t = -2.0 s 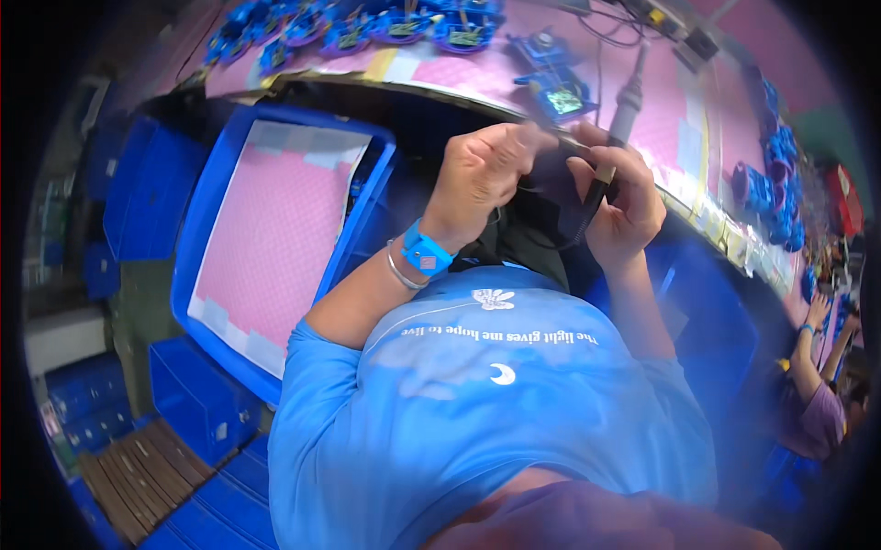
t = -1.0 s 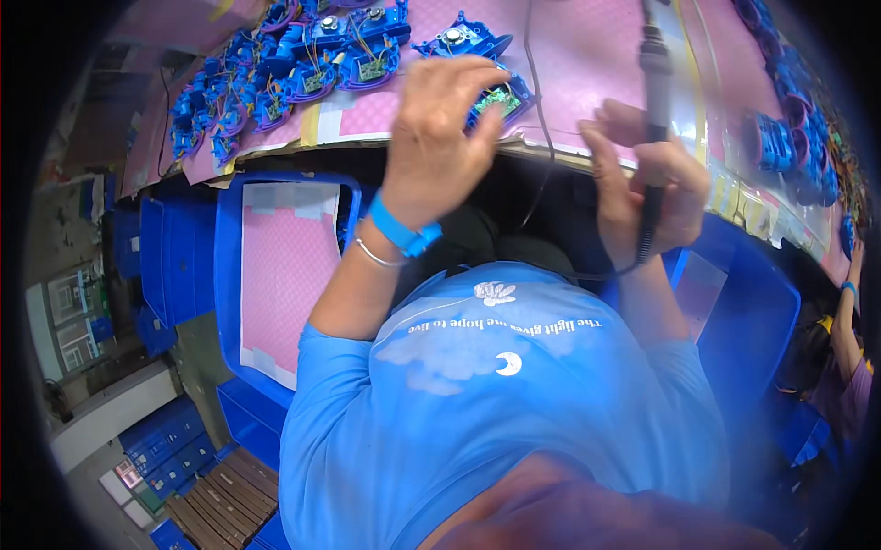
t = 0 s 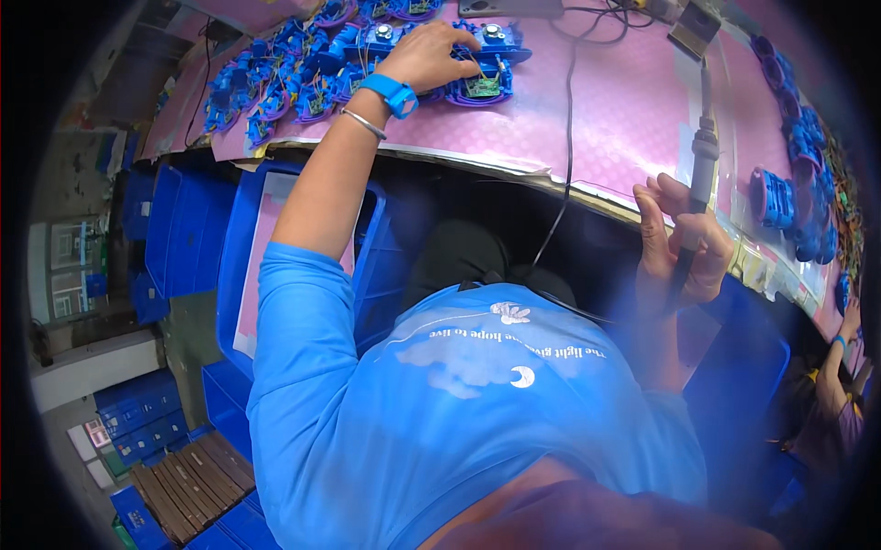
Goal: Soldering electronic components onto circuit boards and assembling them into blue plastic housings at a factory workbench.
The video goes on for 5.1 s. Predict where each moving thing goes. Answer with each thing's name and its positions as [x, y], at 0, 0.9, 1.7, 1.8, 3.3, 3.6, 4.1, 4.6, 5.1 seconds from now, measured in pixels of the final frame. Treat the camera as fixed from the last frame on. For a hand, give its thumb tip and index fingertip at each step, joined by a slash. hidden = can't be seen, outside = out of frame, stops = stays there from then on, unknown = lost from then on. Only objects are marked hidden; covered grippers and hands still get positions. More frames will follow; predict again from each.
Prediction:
soldering iron with grey handle: [703, 162] [702, 173] [669, 137] [668, 133] [653, 142] [645, 136] [653, 137] [645, 111] [618, 112]
thin solder wire: [551, 177] [532, 189] [534, 179] [534, 178] [534, 187] [528, 187] [540, 175] [545, 169] [518, 181]
blue housing with circuit board: [485, 66] [476, 91] [349, 212] stops
blue housing with circuit board: hidden hidden hidden hidden [381, 89] [383, 92] [340, 146] [302, 318] [309, 300]
left hand: [475, 66]/[476, 45] [446, 90]/[446, 77] [346, 218]/[341, 221] [346, 218]/[341, 221] [384, 79]/[382, 65] [385, 82]/[385, 64] [342, 130]/[336, 116] [303, 317]/[295, 316] [260, 132]/[250, 116]
right hand: [641, 198]/[686, 212] [642, 212]/[684, 233] [627, 178]/[661, 183] [626, 177]/[661, 181] [608, 189]/[646, 192] [604, 185]/[640, 187] [613, 184]/[652, 191] [623, 161]/[652, 160] [586, 164]/[620, 168]

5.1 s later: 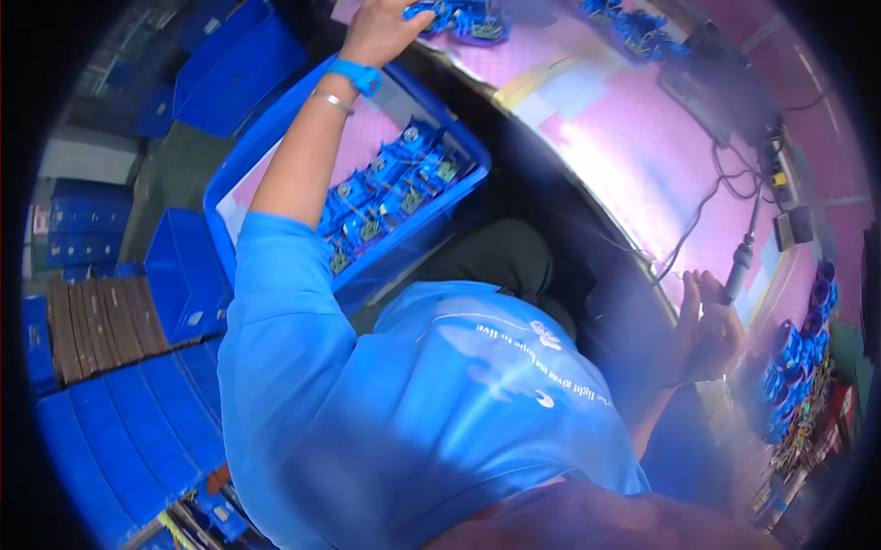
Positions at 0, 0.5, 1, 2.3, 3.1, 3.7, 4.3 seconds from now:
soldering iron with grey handle: [739, 268] [730, 251] [730, 258] [719, 225] [734, 239] [736, 245] [740, 271]
thin solder wire: [636, 252] [630, 240] [632, 247] [618, 226] [640, 224] [648, 225] [646, 252]
blue housing with circuit board: [475, 19] [517, 22] [518, 38] [273, 258] hidden hidden hidden
blue housing with circuit board: hidden hidden hidden hidden [635, 40] [607, 74] [584, 102]
left hand: [426, 20]/outside [498, 19]/[525, 5] [511, 29]/[516, 23] [263, 259]/[260, 252] [622, 36]/[633, 28] [613, 60]/[623, 57] [588, 90]/[598, 87]
right hand: [690, 280]/[715, 304] [682, 267]/[710, 285] [682, 274]/[708, 290] [686, 251]/[709, 261] [688, 254]/[714, 275] [694, 255]/[718, 276] [694, 281]/[718, 300]

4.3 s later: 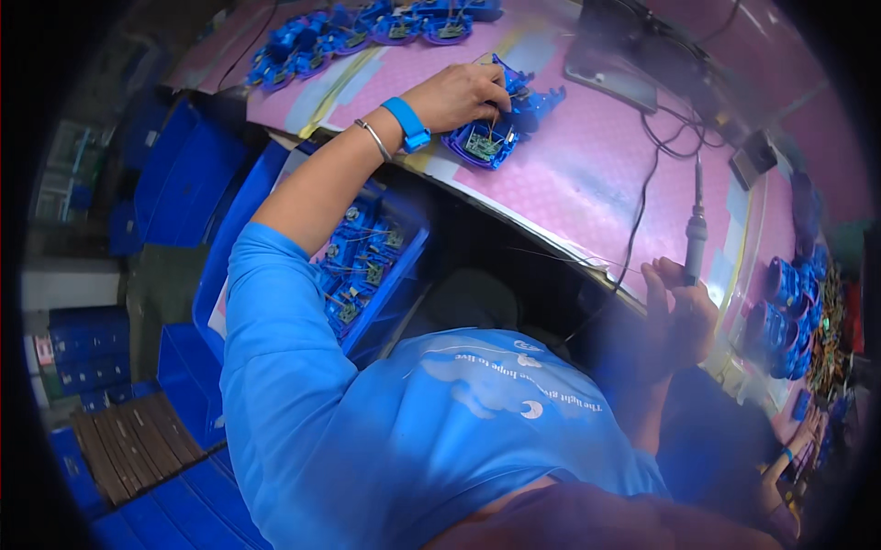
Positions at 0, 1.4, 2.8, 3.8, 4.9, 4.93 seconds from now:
soldering iron with grey handle: [695, 245] [664, 192] [679, 221] [615, 157] [640, 181] [640, 183]
thin solder wire: [592, 264] [565, 223] [572, 250] [527, 205] [546, 219] [546, 220]
blue housing with circuit board: [498, 124] hidden [322, 200] stops
blue housing with circuit board: [452, 21] [448, 22] [314, 149] hidden hidden hidden
blue housing with circuit board: hidden hidden hidden [342, 33] [403, 73] [404, 74]
left hand: [493, 116]/[502, 108] [440, 14]/[449, 4] [300, 152]/[298, 137] [329, 33]/[332, 21] [398, 72]/[397, 63] [396, 72]/[395, 64]
right hand: [650, 272]/[678, 285] [624, 227]/[652, 233] [634, 257]/[664, 269] [588, 199]/[608, 202] [600, 220]/[626, 226] [602, 222]/[628, 229]

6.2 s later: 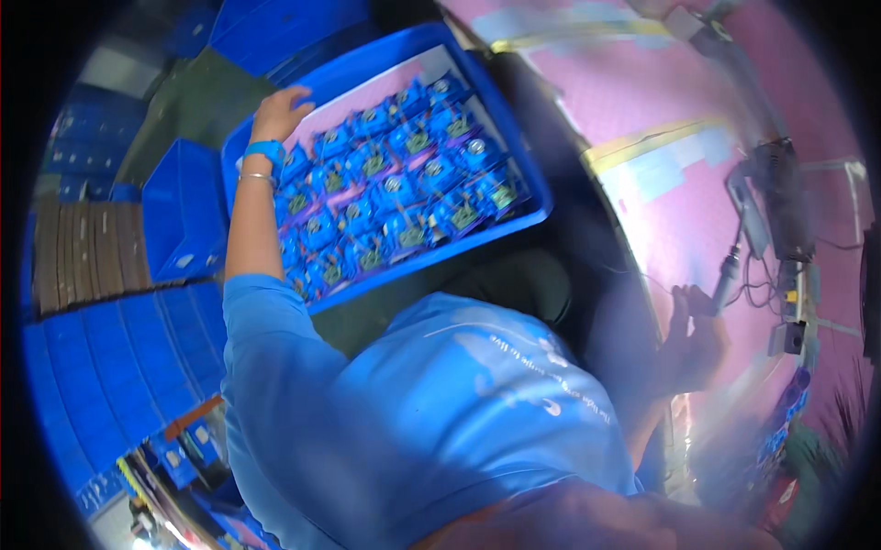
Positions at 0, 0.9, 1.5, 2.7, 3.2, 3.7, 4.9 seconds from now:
soldering iron with grey handle: [725, 279] [734, 272] [728, 255] [720, 249] [729, 270] [725, 253] [732, 268]
thin solder wire: [644, 276] [649, 260] [637, 250] [639, 244] [644, 262] [637, 253] [653, 254]
blue housing with circuit board: hidden outside [423, 42] hidden [395, 71] [395, 71] hidden
blue housing with circuit board: hidden hidden hidden outside [414, 22] [344, 105] hidden
left hand: [313, 110]/[309, 93] outside [397, 56]/[412, 49] outside [374, 34]/[387, 24] [335, 76]/[354, 60] outside
right hand: [679, 295]/[702, 315] [690, 287]/[710, 305] [683, 271]/[704, 289] [676, 264]/[697, 279] [686, 283]/[706, 297] [678, 269]/[699, 282] [689, 279]/[711, 295]

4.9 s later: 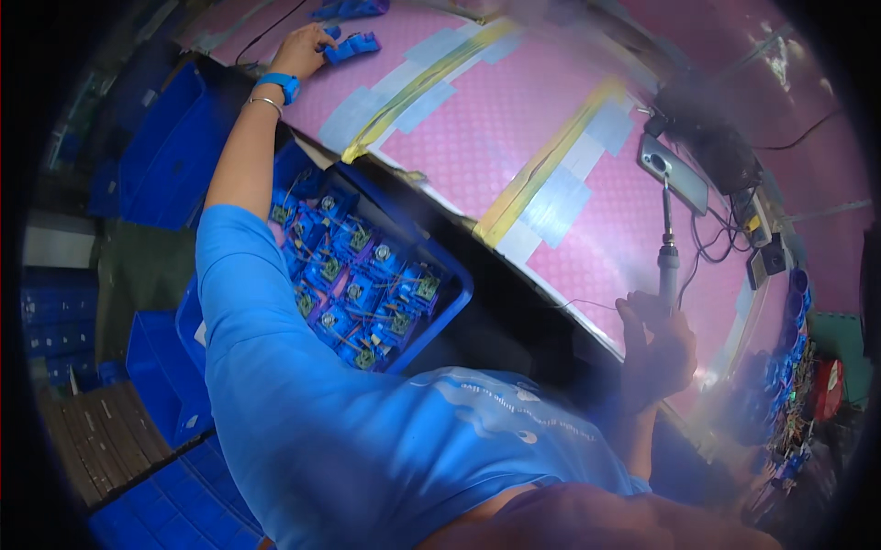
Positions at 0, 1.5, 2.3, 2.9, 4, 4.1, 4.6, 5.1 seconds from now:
soldering iron with grey handle: [669, 275] hidden [721, 345] [634, 232] [597, 238] [601, 242] [615, 218] [539, 203]
thin solder wire: [578, 301] hidden [693, 323] hidden hidden hidden hidden hidden
blue housing with circuit board: hidden hidden [749, 436] [746, 412] [704, 305] [711, 334] [706, 332] [678, 309]
left hand: [321, 52]/[331, 46] [566, 443]/[589, 427] [678, 360]/[682, 346] [605, 264]/[609, 255] [605, 293]/[602, 278] [609, 297]/[604, 284] [619, 274]/[603, 270] [558, 249]/[541, 254]
right hand: [627, 304]/[653, 317] [660, 446]/[681, 480] [673, 370]/[704, 365] [723, 398]/[757, 400] [660, 277]/[701, 253] [685, 282]/[717, 261] [710, 302]/[701, 279] [683, 249]/[700, 241]

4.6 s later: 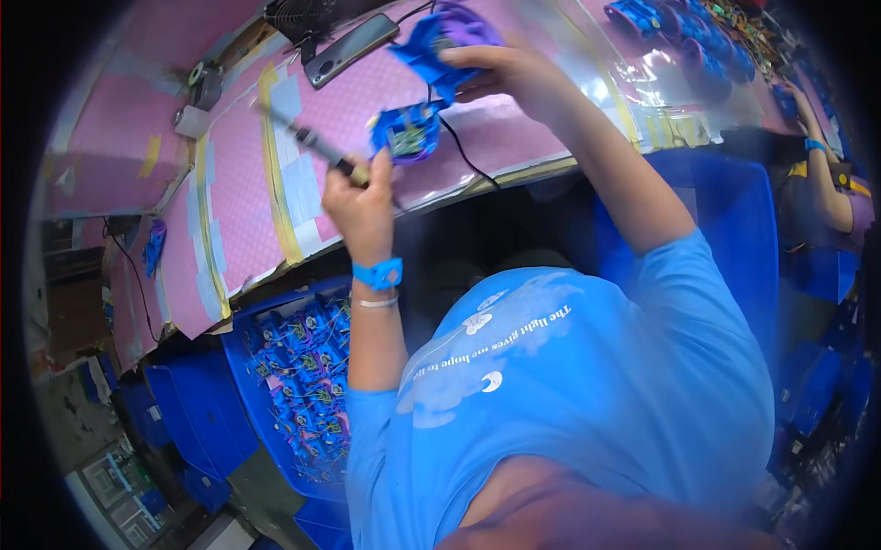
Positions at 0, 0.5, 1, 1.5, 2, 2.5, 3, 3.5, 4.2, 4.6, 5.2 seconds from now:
soldering iron with grey handle: [319, 146] [292, 205] [322, 211] [346, 174] [387, 163] [340, 170] [382, 172] [437, 140] [457, 122] stops
blue housing with circuit board: [424, 94] [370, 130] stops
blue housing with circuit board: [633, 16] [623, 16] [612, 16] [420, 111] [428, 106] [421, 102] stops
blue housing with circuit board: hidden hidden hidden hidden hidden [717, 67] [504, 73] [495, 72] [468, 81] stops
blue housing with circuit board: hidden hidden hidden hidden hidden hidden hidden hidden [675, 23] [597, 48] [554, 65]
left hand: [382, 153]/[368, 169] [347, 197]/[340, 216] [382, 203]/[373, 225] [411, 173]/[397, 190] [443, 169]/[434, 180] [411, 164]/[401, 183] [444, 174]/[432, 190] [487, 167]/[474, 169] [507, 151]/[502, 134] [506, 150]/[494, 155] [511, 157]/[490, 166]
right hand: [446, 60]/[437, 59] [405, 67]/[419, 40] [604, 34]/outside [424, 130]/[408, 87] [397, 50]/[425, 47] [683, 67]/[740, 74] [494, 104]/[503, 42] [506, 29]/[522, 36] [659, 28]/[709, 27] [601, 67]/[615, 33] [565, 15]/[582, 11]

